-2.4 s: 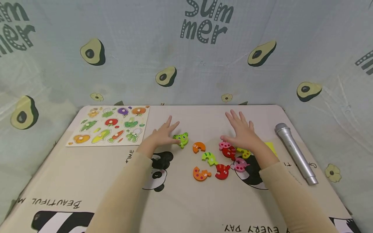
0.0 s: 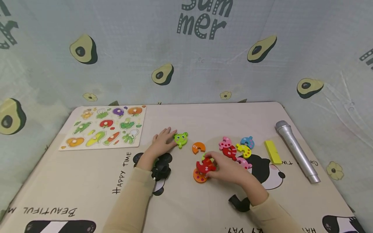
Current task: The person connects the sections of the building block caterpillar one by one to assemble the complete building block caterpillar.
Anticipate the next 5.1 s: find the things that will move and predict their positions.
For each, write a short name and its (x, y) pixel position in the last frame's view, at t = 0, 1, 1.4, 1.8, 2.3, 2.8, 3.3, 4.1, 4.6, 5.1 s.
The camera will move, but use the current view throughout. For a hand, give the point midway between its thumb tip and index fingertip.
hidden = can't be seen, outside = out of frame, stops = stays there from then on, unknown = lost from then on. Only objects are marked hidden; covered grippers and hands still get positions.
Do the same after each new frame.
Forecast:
red caterpillar piece numbered 2: (205, 166) (182, 149) stops
right hand: (203, 166) (180, 147) (179, 146) (180, 148) (180, 148) (192, 141) (200, 145) (196, 174) (198, 172) (195, 171)

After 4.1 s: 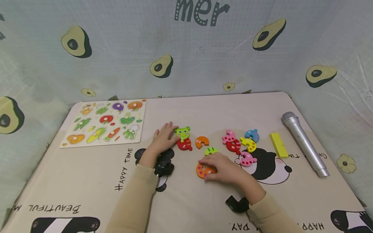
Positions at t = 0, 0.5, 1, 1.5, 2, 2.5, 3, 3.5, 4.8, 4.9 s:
orange dotted caterpillar piece: (204, 171) (204, 168) (203, 167) (200, 161) (193, 149) stops
orange caterpillar tail piece numbered 10: (202, 141) (202, 141) (202, 141) (202, 141) (204, 138) (204, 135) stops
right hand: (198, 171) (200, 168) (198, 167) (193, 161) (189, 148) (187, 149) (188, 149) (194, 142) (230, 149) (234, 148)

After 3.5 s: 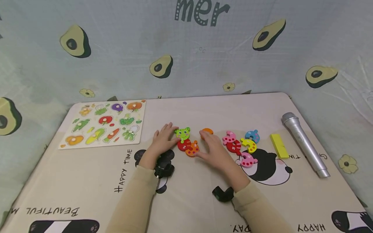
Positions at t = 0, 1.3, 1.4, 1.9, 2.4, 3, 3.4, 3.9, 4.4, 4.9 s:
pink dotted caterpillar piece: (248, 160) (248, 160) (248, 160) (248, 160) (247, 159) (247, 158) (231, 151) (210, 145) (200, 141) (199, 139)
right hand: (194, 143) (231, 150) (235, 149) (244, 149) (242, 157) (240, 158) (224, 149) (202, 143) (195, 141) (196, 139)

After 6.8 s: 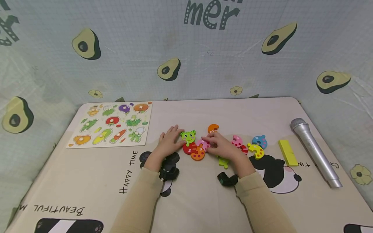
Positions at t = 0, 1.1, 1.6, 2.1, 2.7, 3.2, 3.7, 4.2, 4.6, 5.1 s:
light green caterpillar body piece: (223, 162) (223, 162) (223, 162) (223, 156) (218, 144) (212, 138) stops
right hand: (201, 143) (235, 143) (223, 152) (219, 157) (215, 145) (208, 138) stops

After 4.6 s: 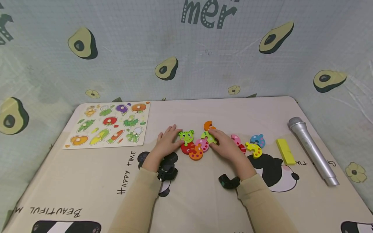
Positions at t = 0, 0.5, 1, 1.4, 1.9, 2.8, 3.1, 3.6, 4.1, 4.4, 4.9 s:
blue caterpillar piece: (258, 140) (258, 140) (258, 140) (258, 140) (257, 140) (253, 136) (252, 134) (237, 136) (226, 141) (222, 142) (218, 144)
right hand: (206, 137) (206, 138) (212, 134) (247, 134) (251, 138) (249, 136) (248, 134) (232, 136) (219, 142) (213, 141) (213, 143)

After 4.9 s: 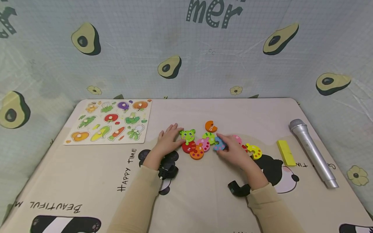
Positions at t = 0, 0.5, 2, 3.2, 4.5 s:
yellow dotted caterpillar piece: (255, 151) (255, 151) (261, 148) (257, 146) (227, 148)
right hand: (214, 143) (213, 142) (253, 147) (251, 144) (220, 147)

